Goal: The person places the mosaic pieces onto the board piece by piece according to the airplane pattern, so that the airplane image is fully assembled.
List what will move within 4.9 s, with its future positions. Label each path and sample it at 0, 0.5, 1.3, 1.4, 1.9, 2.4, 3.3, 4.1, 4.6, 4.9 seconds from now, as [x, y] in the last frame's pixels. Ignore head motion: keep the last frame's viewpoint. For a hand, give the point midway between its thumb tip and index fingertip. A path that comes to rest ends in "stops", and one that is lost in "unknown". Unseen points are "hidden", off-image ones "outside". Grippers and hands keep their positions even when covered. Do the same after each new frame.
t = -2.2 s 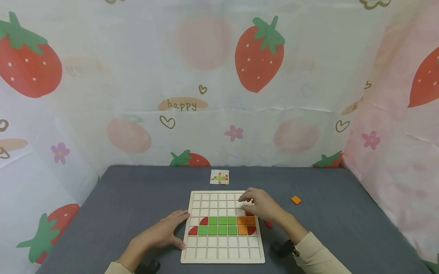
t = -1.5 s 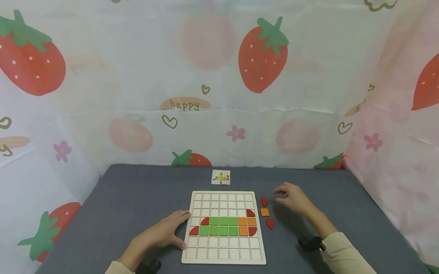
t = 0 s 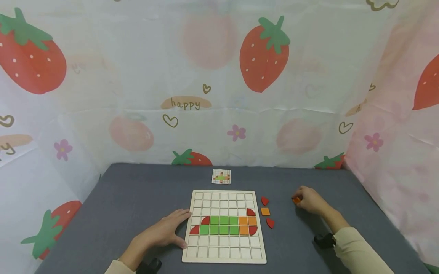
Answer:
orange square mosaic tile: [296, 200] [296, 200] [288, 200] [287, 199] [278, 198] [267, 197] [243, 198] [225, 205] [223, 207] [223, 208]
right hand: [287, 198] [285, 197] [279, 195] [277, 195] [269, 194] [259, 193] [236, 196] [220, 203] [217, 206] [217, 207]

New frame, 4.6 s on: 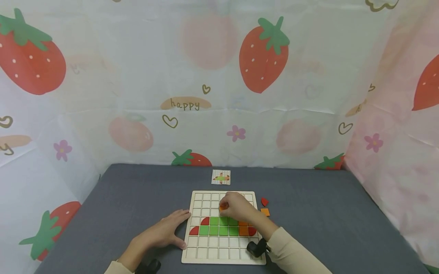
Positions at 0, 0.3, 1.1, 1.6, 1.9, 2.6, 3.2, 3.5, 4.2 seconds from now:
right hand: [217, 206] [217, 208] [217, 208] [226, 200] [239, 194] [253, 192] [256, 196] stops

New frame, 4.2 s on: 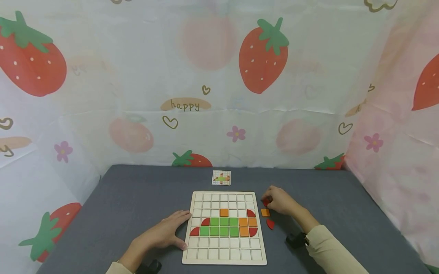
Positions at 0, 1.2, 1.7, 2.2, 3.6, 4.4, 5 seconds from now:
red quarter-circle mosaic tile: [265, 201] [265, 201] [264, 199] [258, 197] [233, 197] [225, 202] [223, 203]
right hand: [258, 198] [257, 198] [256, 197] [250, 194] [228, 195] [220, 199] [218, 201]

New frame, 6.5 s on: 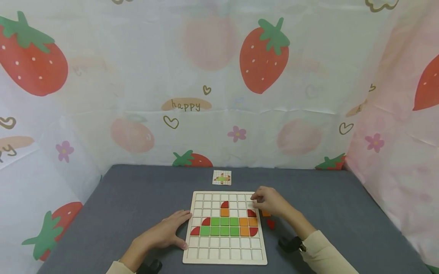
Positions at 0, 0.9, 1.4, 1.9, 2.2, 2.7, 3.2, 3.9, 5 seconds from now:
orange square mosaic tile: [266, 214] [265, 211] [265, 211] [266, 211] [265, 211] [265, 211] [265, 210] [259, 216] [229, 232]
right hand: [246, 198] [256, 205] [256, 207] [257, 207] [256, 207] [256, 207] [256, 208] [251, 211] [222, 229]

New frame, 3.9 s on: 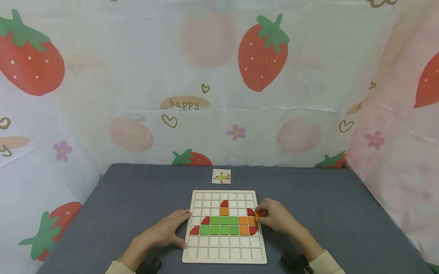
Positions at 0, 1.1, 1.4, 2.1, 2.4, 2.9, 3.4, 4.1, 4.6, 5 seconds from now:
orange square mosaic tile: [259, 215] [228, 232] [225, 236] [224, 239] stops
right hand: [250, 210] [222, 228] [219, 233] [218, 235] [218, 235] [219, 236] [225, 227] [252, 213] [260, 214] [261, 218]

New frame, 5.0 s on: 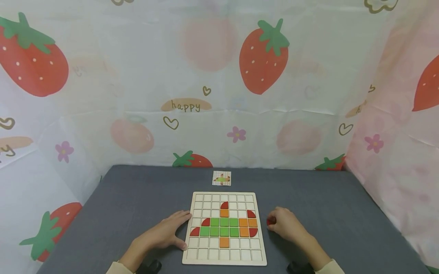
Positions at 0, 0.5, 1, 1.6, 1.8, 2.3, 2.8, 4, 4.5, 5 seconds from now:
red quarter-circle mosaic tile: [270, 222] [270, 222] [271, 222] [268, 223] [264, 224] [257, 226] [243, 235] [224, 253] stops
right hand: [261, 220] [261, 220] [261, 220] [259, 220] [255, 221] [249, 222] [237, 231] [219, 251] [219, 248] [220, 246]

